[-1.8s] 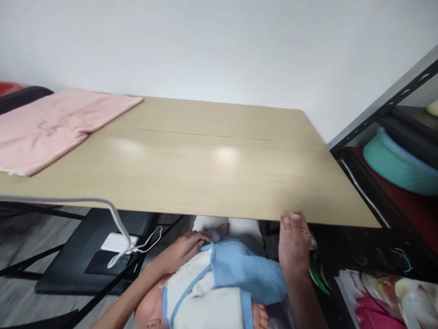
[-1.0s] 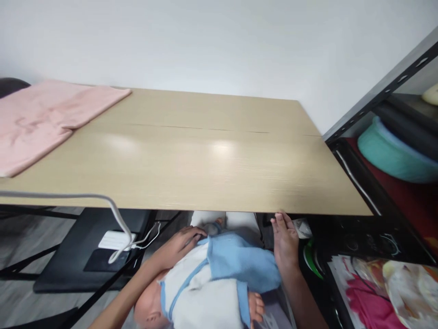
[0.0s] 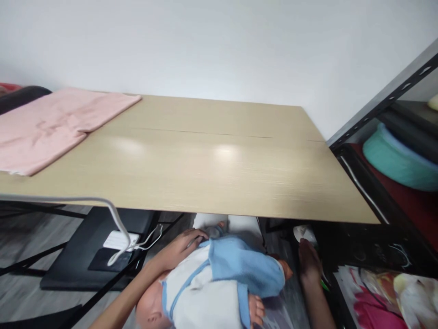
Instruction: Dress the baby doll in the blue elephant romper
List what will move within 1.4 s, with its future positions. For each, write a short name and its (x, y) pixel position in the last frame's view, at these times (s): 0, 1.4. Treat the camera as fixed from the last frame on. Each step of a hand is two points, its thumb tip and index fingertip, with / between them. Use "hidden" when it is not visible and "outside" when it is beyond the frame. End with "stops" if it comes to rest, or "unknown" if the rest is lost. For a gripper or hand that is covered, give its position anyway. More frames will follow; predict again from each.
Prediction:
right hand: (305, 241)/(309, 241) (306, 215)/(313, 217)

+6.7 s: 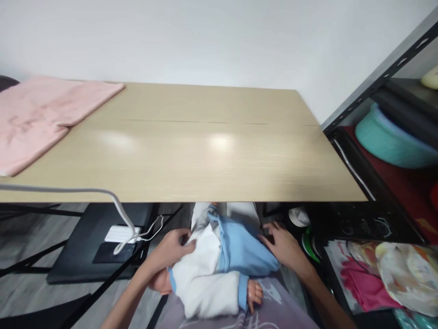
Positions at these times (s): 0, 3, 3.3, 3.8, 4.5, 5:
baby doll in white outfit: (204, 267) hidden hidden (239, 222) (224, 163) (224, 157)

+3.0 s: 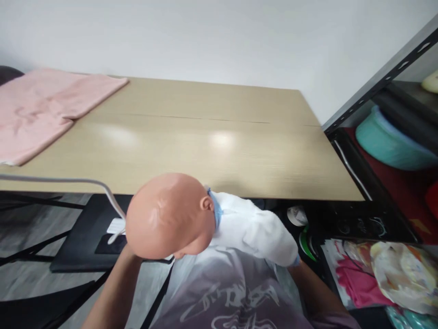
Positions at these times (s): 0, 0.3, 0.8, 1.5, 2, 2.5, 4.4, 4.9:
baby doll in white outfit: hidden hidden (240, 213) (225, 156) (226, 151) (225, 136) (227, 130) (227, 130)

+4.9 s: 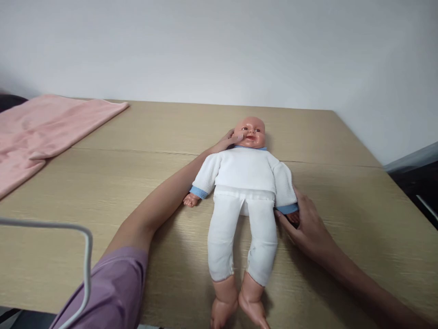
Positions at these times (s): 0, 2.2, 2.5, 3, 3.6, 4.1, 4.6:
left hand: (242, 135)/(245, 131) (248, 137)/(245, 132) (254, 141)/(248, 113) outside (245, 304)/(246, 290) outside outside
right hand: (277, 211)/(287, 183) (276, 200)/(283, 177) (275, 197)/(285, 174) unknown

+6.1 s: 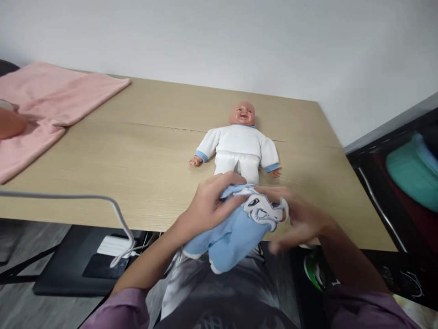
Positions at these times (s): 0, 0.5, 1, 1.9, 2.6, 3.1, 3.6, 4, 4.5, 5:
blue elephant romper: (234, 228) (237, 194) (250, 187) (244, 198) (230, 215) (227, 214) (229, 216) (231, 214) (231, 199) (231, 193)
left hand: (245, 192)/(244, 189) (234, 170)/(234, 163) unknown
right hand: (261, 239)/(250, 214) (254, 211)/(242, 200) (265, 200)/(257, 198) (259, 213)/(235, 196) (229, 219)/(229, 216) (229, 218)/(233, 218) (234, 219)/(230, 206) (236, 220)/(227, 204) (238, 205)/(233, 196) (235, 201)/(229, 190)

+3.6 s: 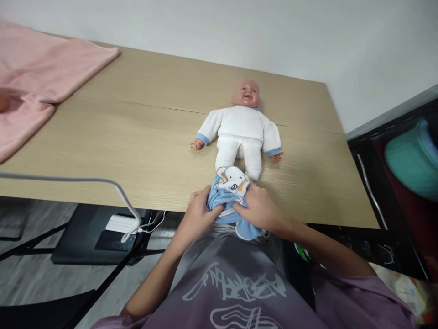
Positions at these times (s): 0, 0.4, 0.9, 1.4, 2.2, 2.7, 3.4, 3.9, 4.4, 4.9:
blue elephant romper: (229, 197) (232, 196) (232, 182) (232, 176) (238, 177) (245, 178) (253, 180) (256, 184) (259, 185) (260, 176)
left hand: (220, 204)/(219, 196) (221, 203)/(223, 187) (219, 189)/(215, 179) (216, 188)/(218, 172) (219, 182)/(217, 174) (216, 158)/(214, 150) (250, 171)/(251, 162) (235, 181)/(247, 178) (261, 168)/(257, 172) (244, 178)/(247, 173)
right hand: (234, 201)/(230, 189) (236, 201)/(228, 187) (239, 188)/(234, 179) (236, 184)/(231, 174) (249, 179)/(246, 169) (261, 167)/(259, 164) (260, 182)/(259, 178) (273, 195)/(274, 191) (277, 185)/(266, 186) (278, 175)/(268, 181)

